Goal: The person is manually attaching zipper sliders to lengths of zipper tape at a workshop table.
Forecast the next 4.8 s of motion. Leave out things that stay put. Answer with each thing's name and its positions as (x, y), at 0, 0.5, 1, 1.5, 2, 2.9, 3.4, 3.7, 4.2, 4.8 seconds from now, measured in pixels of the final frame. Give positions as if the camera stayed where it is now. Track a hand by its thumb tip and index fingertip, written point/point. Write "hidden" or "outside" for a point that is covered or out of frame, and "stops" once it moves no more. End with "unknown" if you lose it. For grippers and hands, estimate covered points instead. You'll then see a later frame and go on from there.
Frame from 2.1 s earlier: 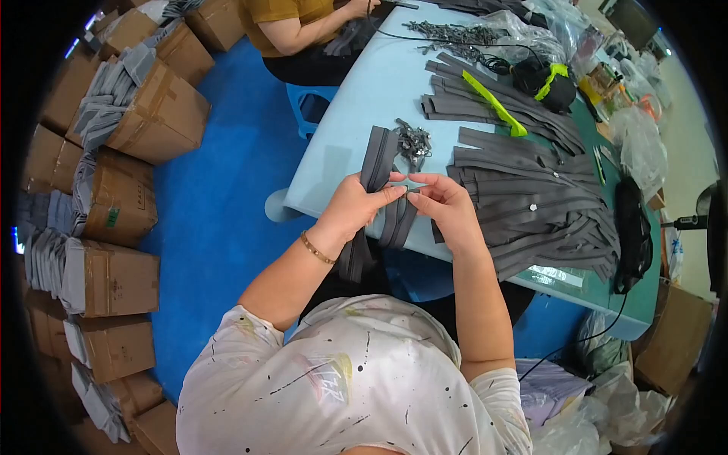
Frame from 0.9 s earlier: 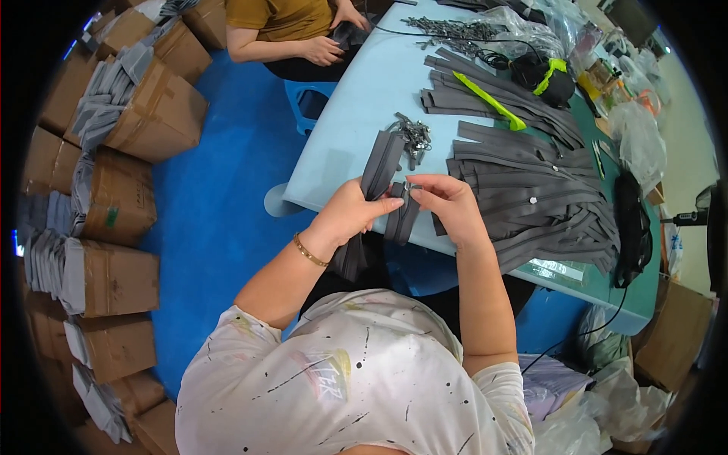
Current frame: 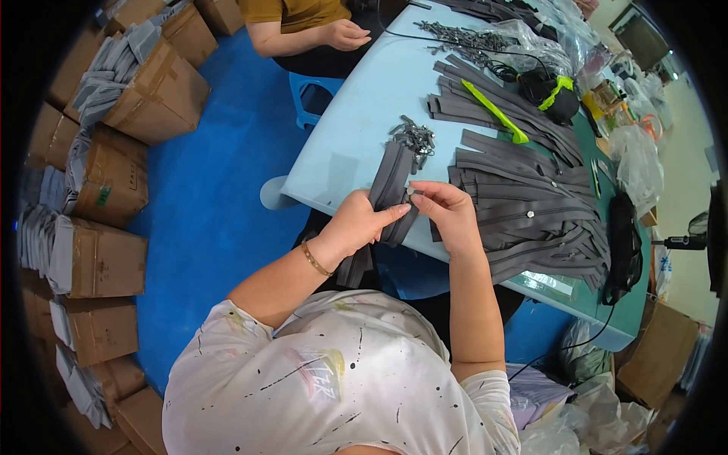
bunch of gray zipper tapes: (387, 182) (388, 183) (387, 184) (390, 188) (384, 188) (402, 170) (478, 173) (473, 189) (452, 202) (423, 221)
gray zipper tape: (398, 224) (398, 225) (396, 227) (397, 228) (395, 227) (404, 223) (541, 187) (540, 196) hidden hidden
left hand: (407, 209)/(394, 218) (408, 208)/(397, 218) (404, 209)/(397, 220) (402, 211)/(398, 216) (398, 214)/(397, 217) (422, 199)/(419, 192) (483, 195)/(474, 182) (477, 217)/(477, 202) (464, 246)/(466, 224) (415, 217)/(428, 238)
right hand: (416, 199)/(412, 185) (415, 199)/(412, 186) (412, 201)/(407, 189) (409, 202)/(406, 193) (406, 205)/(405, 196) (424, 200)/(426, 191) (607, 193)/(607, 190) (612, 209)/(622, 206) (481, 214)/(497, 196) (536, 199)/(552, 189)

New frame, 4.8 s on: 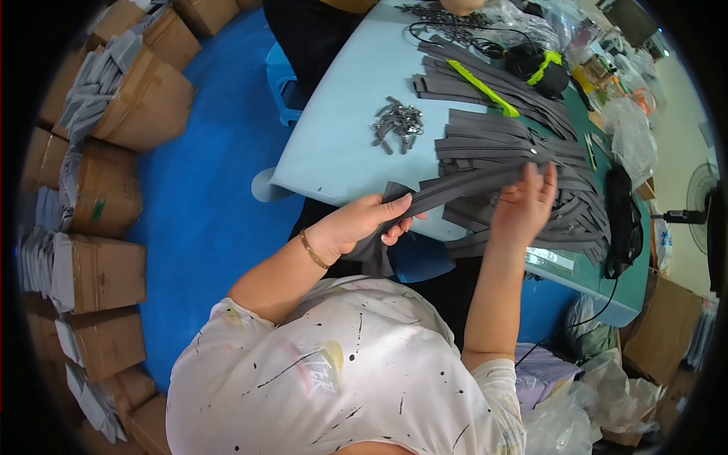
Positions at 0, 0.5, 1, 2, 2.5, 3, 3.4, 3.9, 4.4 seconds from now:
bunch of gray zipper tapes: (415, 200) (402, 195) (376, 218) (336, 203) (337, 183) (342, 186) (344, 187) (343, 178) (351, 165)
gray zipper tape: hidden hidden hidden (367, 209) (360, 183) (358, 192) (359, 191) (363, 191) (367, 194)
metal zipper slider: hidden hidden hidden hidden hidden (397, 140) (403, 141) (382, 154) (382, 152)
left hand: (407, 197)/(422, 218) (276, 142)/(291, 147) (374, 222)/(375, 211) (359, 177)/(361, 184) (362, 142)/(363, 144) (361, 152)/(363, 150) (366, 159)/(366, 156) (370, 154)/(371, 154) (376, 165)/(380, 157)
right hand: (530, 171)/(546, 161) (403, 204)/(414, 159) (393, 215)/(389, 205) (422, 138)/(425, 121) (397, 117)/(409, 99) (403, 147)/(406, 136) (412, 142)/(410, 129) (389, 152)/(377, 145) (388, 156)/(386, 146)

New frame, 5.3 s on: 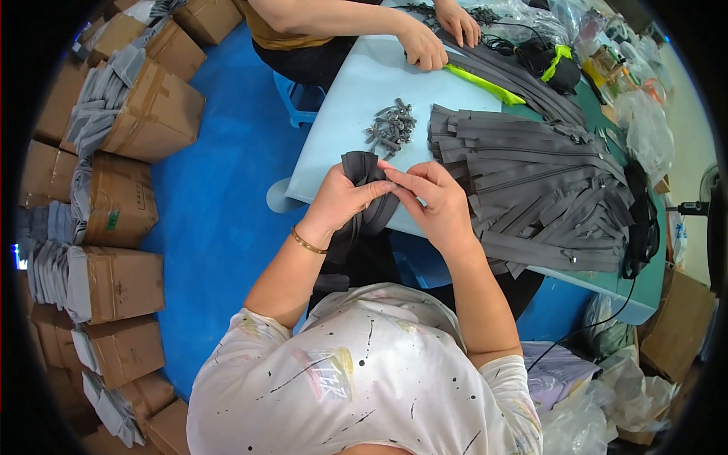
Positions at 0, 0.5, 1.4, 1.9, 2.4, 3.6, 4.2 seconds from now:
bunch of gray zipper tapes: (357, 174) (363, 174) (376, 192) (375, 196) (375, 189) (354, 174) (360, 183)
gray zipper tape: (381, 210) (390, 213) (397, 228) (399, 233) (409, 227) (398, 214) (398, 216)
metal zipper slider: (383, 172) (408, 186) (418, 199) (411, 207) (421, 199) (398, 176) (401, 186)
left hand: (392, 179)/(386, 180) (396, 184)/(391, 185) (408, 208)/(400, 208) (406, 212)/(399, 210) (408, 205)/(406, 189) (385, 177)/(389, 168) (396, 192)/(398, 182)
right hand: (402, 189)/(394, 173) (422, 185)/(409, 174) (426, 203)/(420, 189) (421, 213)/(416, 203) (428, 220)/(428, 200) (409, 189)/(408, 180) (407, 198)/(408, 195)

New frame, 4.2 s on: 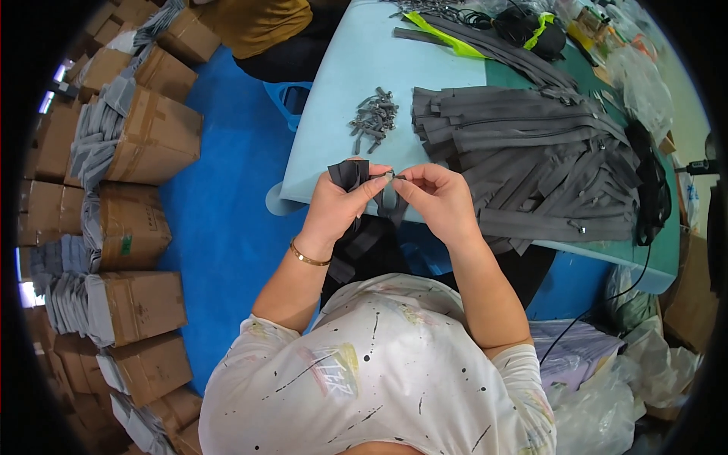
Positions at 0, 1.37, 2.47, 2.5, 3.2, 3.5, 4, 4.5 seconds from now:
bunch of gray zipper tapes: (348, 176) (369, 177) (369, 170) (369, 171) (370, 172) (372, 174) (367, 170) (365, 173)
metal zipper slider: (390, 174) (405, 171) stops
left hand: (384, 180)/(386, 171) (399, 185)/(392, 188) (399, 177)/(396, 175) (399, 178)/(396, 176) (399, 179)/(393, 180) (402, 183)/(397, 182) (398, 176)/(399, 172) (399, 182)/(391, 163)
right hand: (397, 185)/(398, 182) (411, 182)/(406, 164) (409, 184)/(406, 166) (409, 185)/(406, 166) (413, 183)/(410, 166) (415, 183)/(411, 166) (411, 184)/(416, 169) (413, 185)/(407, 166)

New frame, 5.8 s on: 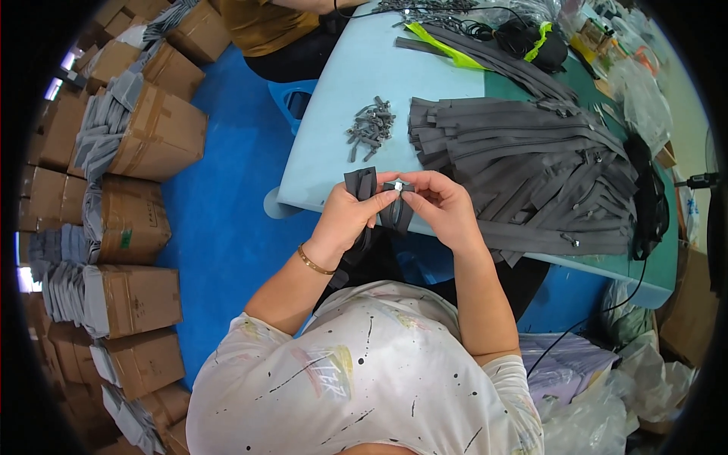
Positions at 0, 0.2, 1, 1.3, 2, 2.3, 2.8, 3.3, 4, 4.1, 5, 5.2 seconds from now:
bunch of gray zipper tapes: (361, 184) (361, 184) (362, 186) (361, 185) (363, 189) (376, 191) (378, 192) (380, 198) (375, 202) (378, 202) (416, 175) (411, 178)
gray zipper tape: (397, 214) (397, 214) (397, 214) (397, 214) (399, 215) (403, 217) (401, 219) (401, 223) (395, 222) (395, 221) (467, 169) (535, 127)
left hand: (394, 192)/(395, 179) (394, 193)/(394, 179) (395, 193)/(394, 185) (394, 191)/(395, 185) (393, 197)/(392, 192) (401, 201)/(399, 203) (402, 201)/(397, 207) (402, 200)/(399, 204) (397, 204)/(397, 208) (399, 205)/(399, 208) (447, 193)/(436, 187) (499, 146)/(488, 133)
right hand: (407, 195)/(401, 177) (406, 197)/(402, 179) (406, 197)/(403, 180) (407, 196)/(403, 182) (408, 195)/(403, 178) (411, 194)/(406, 176) (410, 195)/(404, 182) (407, 198)/(405, 189) (403, 200)/(405, 192) (404, 196)/(406, 188) (559, 139)/(553, 139) (638, 130)/(635, 133)

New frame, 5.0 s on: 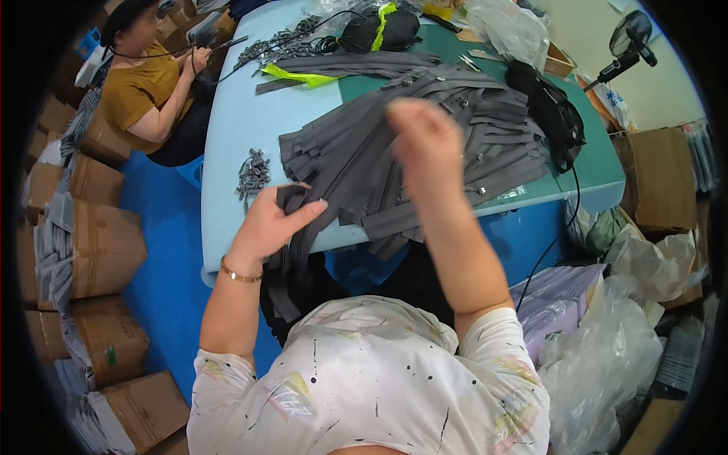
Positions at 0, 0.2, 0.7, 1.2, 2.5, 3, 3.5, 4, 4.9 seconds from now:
bunch of gray zipper tapes: (290, 205) (288, 209) (307, 195) (284, 231) (281, 267) (258, 259) (264, 237) stops
gray zipper tape: (341, 176) (393, 107) (373, 118) stops
metal zipper slider: hidden hidden hidden hidden hidden hidden (269, 184) (273, 188) (274, 198)
left hand: (321, 208)/(315, 206) (348, 145)/(341, 137) (345, 194)/(337, 187) (297, 227)/(304, 232) (283, 260)/(276, 248) (253, 235)/(253, 235) (262, 209)/(264, 204) (263, 212)/(265, 206) (269, 215)/(270, 208)
right hand: (396, 109)/(393, 112) (494, 53)/(492, 59) (334, 171)/(332, 150) (291, 230)/(295, 221) (294, 242)/(294, 244) (275, 192)/(272, 183) (279, 182)/(273, 177) (288, 189)/(281, 182) (277, 192)/(274, 190)

